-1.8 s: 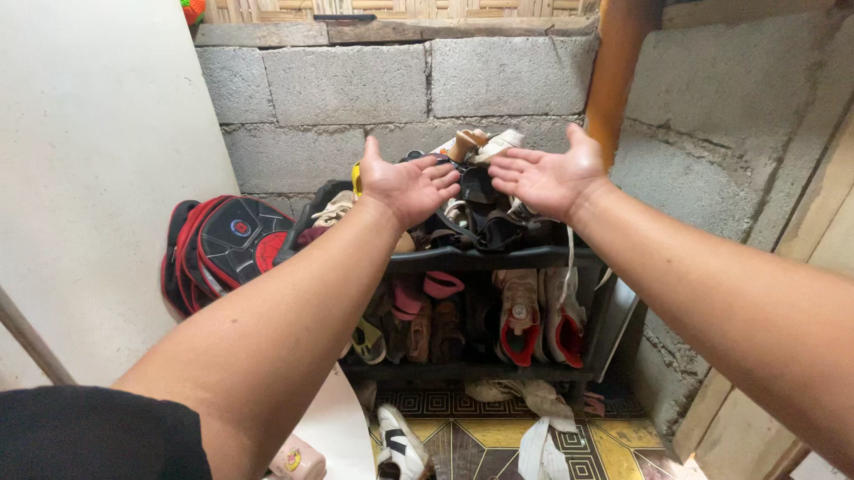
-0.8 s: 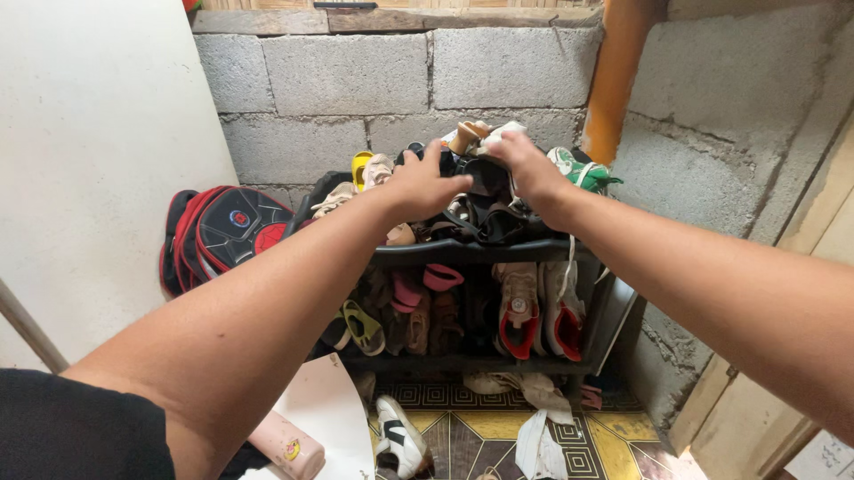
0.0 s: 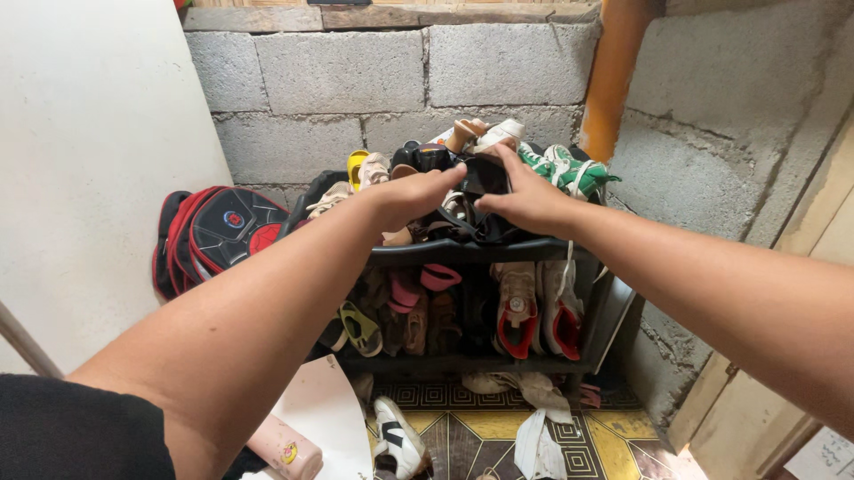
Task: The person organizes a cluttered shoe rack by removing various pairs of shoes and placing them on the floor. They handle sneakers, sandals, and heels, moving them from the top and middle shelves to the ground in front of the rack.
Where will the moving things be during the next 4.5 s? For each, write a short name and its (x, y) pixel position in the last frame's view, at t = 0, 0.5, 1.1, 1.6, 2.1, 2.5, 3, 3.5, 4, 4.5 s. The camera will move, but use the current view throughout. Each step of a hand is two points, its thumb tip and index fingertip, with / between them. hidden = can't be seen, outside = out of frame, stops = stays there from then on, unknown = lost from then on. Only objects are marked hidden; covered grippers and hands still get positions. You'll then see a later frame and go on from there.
green canvas sneaker: (540, 161) (540, 161) (540, 161) (540, 161) (523, 182) (528, 177) (560, 174) (480, 315) (451, 383) (439, 479)
green canvas sneaker: (582, 173) (582, 173) (582, 173) (582, 173) (562, 171) (568, 180) (623, 159) (528, 300) (491, 376) (465, 418)
left hand: (461, 171)/(447, 186) (458, 180)/(434, 198) (455, 240)/(443, 243) (470, 224)/(461, 228) (507, 218)/(497, 217) (501, 224)/(489, 229) (553, 168)/(525, 153) (514, 302)/(506, 290) (468, 379)/(460, 364) (459, 457)/(450, 451)
right hand: (476, 206)/(484, 147) (498, 180)/(490, 190) (503, 221)/(498, 217) (530, 192)/(542, 170) (549, 209)/(562, 187) (559, 175)/(568, 166) (583, 107)/(595, 109) (496, 272)/(495, 278) (490, 358)/(482, 343) (506, 463)/(502, 443)

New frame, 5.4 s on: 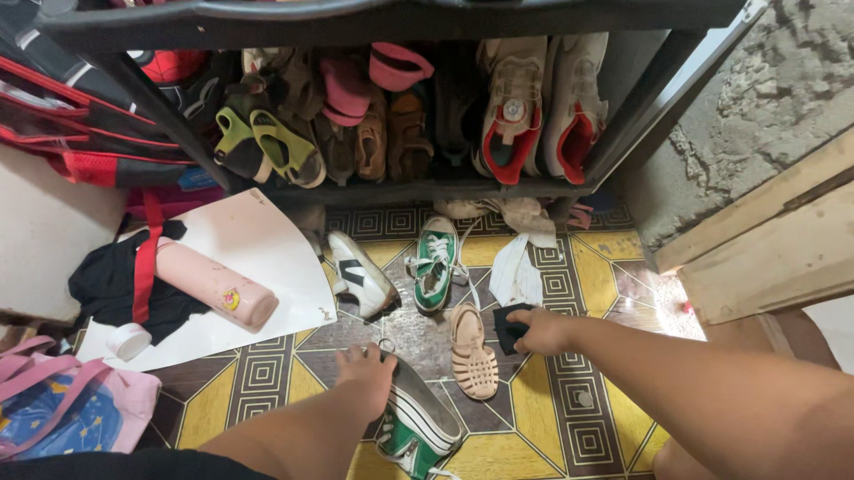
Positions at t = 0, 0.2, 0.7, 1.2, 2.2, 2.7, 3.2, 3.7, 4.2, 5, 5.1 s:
green canvas sneaker: (418, 420) (420, 416) (398, 400) (389, 315) (389, 361) stops
black sock: (511, 327) (514, 327) (515, 326) (514, 329) (533, 279) (531, 252) (409, 259) (254, 304) stops
left hand: (378, 387)/(388, 359) (383, 384)/(383, 349) (412, 356)/(405, 322) (396, 261)/(363, 230) (381, 318)/(363, 314) (416, 305)/(381, 271) (408, 225)/(410, 212) (288, 146)/(270, 151) outside outside outside/(603, 31)
right hand: (518, 349)/(509, 316) (519, 353)/(509, 319) (514, 347)/(520, 327) (517, 321)/(523, 325) (528, 254)/(535, 263) (524, 212)/(522, 230) (434, 156)/(417, 199) (483, 143)/(483, 152) outside outside (612, 45)/outside

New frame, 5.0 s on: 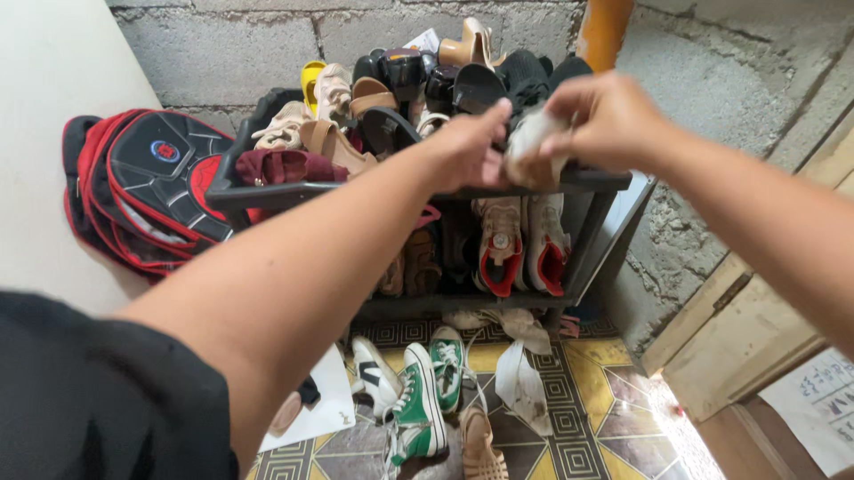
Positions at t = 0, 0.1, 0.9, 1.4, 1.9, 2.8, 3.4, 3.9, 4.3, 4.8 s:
white sneaker with black stripes: (534, 147) (522, 180) (490, 372) (524, 411) stops
black strappy sandal: (479, 96) (479, 96) (479, 96) (479, 96) (479, 96) (480, 101) (487, 341) (479, 375) stops
left hand: (503, 108)/(508, 138) (520, 158)/(536, 197) (486, 355)/(487, 373) (462, 348)/(461, 350) (451, 153)/(447, 146) (467, 167)/(443, 147) (482, 345)/(485, 341) (450, 335)/(446, 336) (439, 231)/(426, 224) (421, 170)/(397, 155)
right hand: (546, 151)/(541, 120) (536, 209)/(526, 181) (506, 363)/(499, 375) (509, 351)/(507, 336) (487, 136)/(502, 112) (507, 98)/(510, 87) (497, 327)/(498, 314) (515, 377)/(524, 368) (458, 191)/(463, 178) (422, 173)/(446, 168)

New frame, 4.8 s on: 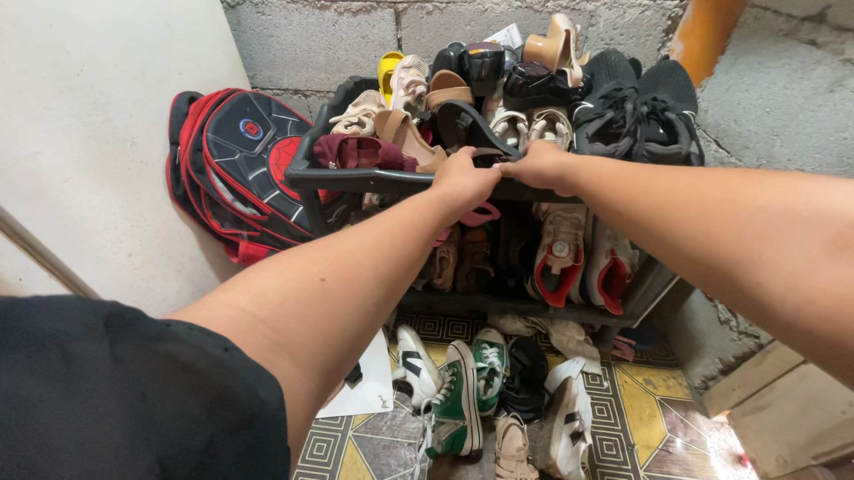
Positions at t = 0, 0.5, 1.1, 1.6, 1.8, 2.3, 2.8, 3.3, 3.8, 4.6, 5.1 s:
black strappy sandal: (471, 133) (501, 110) (528, 266) (540, 361) stops
black running shoe with white sole: (607, 107) (607, 107) (607, 107) (607, 107) (607, 107) (615, 117) (627, 110) (665, 148) (689, 186) (575, 366) (577, 389)
black running shoe with white sole: (666, 113) (666, 113) (666, 113) (666, 113) (666, 113) (694, 110) (699, 105) (800, 169) outside (652, 388) (667, 446)
left hand: (500, 171)/(475, 152) (504, 156)/(492, 147) (514, 301)/(499, 283) (502, 298)/(455, 261) (530, 242)/(489, 203) (528, 199)/(512, 147) (518, 203)/(494, 152) (646, 175)/(650, 106) (630, 250)/(620, 213) (613, 355)/(566, 314) (517, 289)/(500, 282)
right hand: (498, 173)/(523, 170) (526, 129)/(533, 145) (540, 313)/(533, 286) (568, 259)/(566, 253) (629, 164)/(641, 140) (595, 175)/(609, 145) (627, 148)/(646, 133) (653, 159)/(661, 139) (654, 256)/(693, 183) (613, 380)/(616, 352) (584, 346)/(583, 331)

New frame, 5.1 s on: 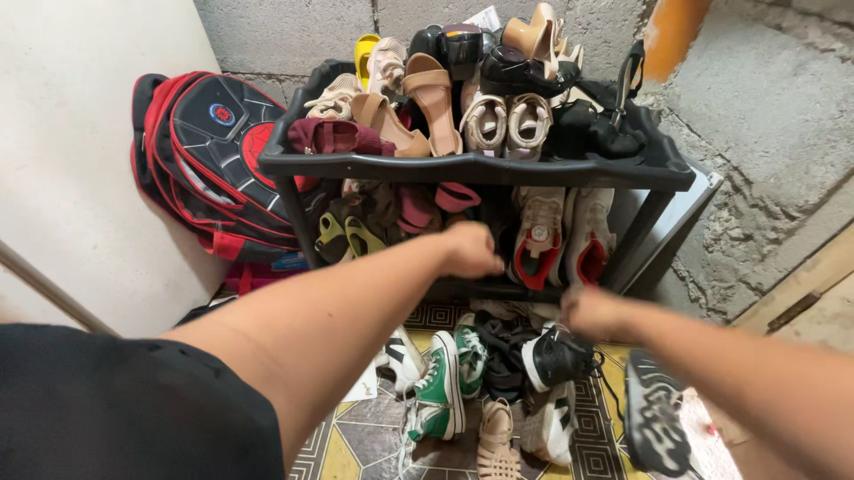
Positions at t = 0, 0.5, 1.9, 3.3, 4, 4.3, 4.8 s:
cream block-heel pump: (532, 37) (526, 32) (596, 90) stops
glossy black child's shoe: (460, 47) (460, 47) (485, 72) (458, 351) (447, 313) stops
glossy black child's shoe: (523, 73) (523, 73) (563, 81) (497, 355) (478, 340) stops
tan heeled sandal: (390, 125) (390, 125) (390, 125) (390, 125) (390, 125) (379, 113) (378, 107)
left hand: (498, 269)/(481, 264) (478, 112)/(469, 100) (503, 78)/(482, 64) (477, 373)/(455, 347) (422, 154)/(412, 147) (432, 158)/(421, 150) (427, 126)/(411, 107)
right hand: (565, 323)/(564, 309) (532, 56)/(529, 17) (564, 93)/(570, 75) (518, 380)/(504, 345) (489, 144)/(484, 132) (447, 139)/(449, 144) (456, 147)/(465, 149)

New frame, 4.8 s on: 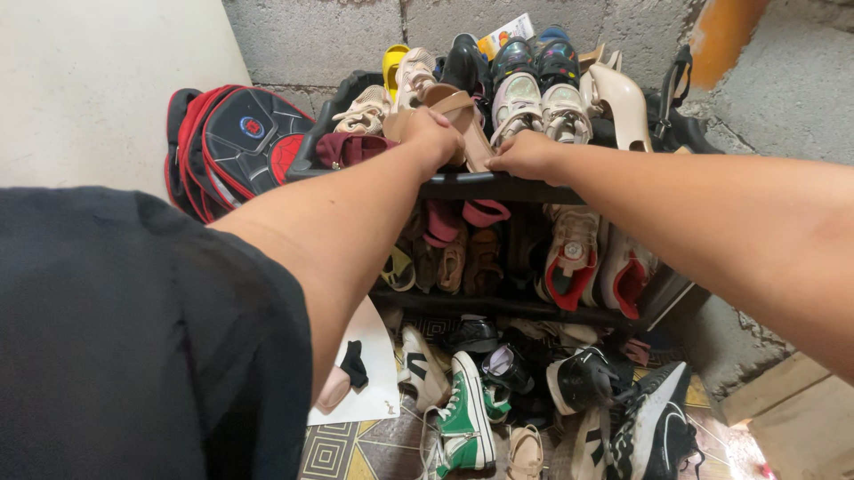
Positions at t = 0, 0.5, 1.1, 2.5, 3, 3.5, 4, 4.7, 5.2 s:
tan heeled sandal: (411, 129) (415, 129) (491, 172) (446, 355) stops
tan heeled sandal: (463, 128) (477, 140) (577, 157) (541, 346) stops
maroon child's shoe: (342, 149) (342, 149) (342, 149) (342, 149) (347, 149) (354, 150) (443, 155) (488, 327) (470, 355)
maroon child's shoe: (375, 145) hidden hidden hidden (406, 150) (408, 151) (499, 157) (626, 321) (586, 364)
left hand: (459, 145)/(443, 126) (462, 129)/(451, 113) (514, 110)/(515, 68) (436, 172)/(411, 155) (408, 158)/(379, 145) (411, 160)/(393, 153) (456, 166)/(454, 165) (497, 328)/(484, 321) (524, 247)/(517, 249)
right hand: (489, 167)/(498, 167) (493, 174)/(498, 169) (575, 123)/(576, 112) (486, 167)/(480, 151) (430, 182)/(423, 159) (426, 179)/(426, 165) (504, 152)/(491, 137) (617, 313)/(616, 308) (567, 223)/(565, 220)

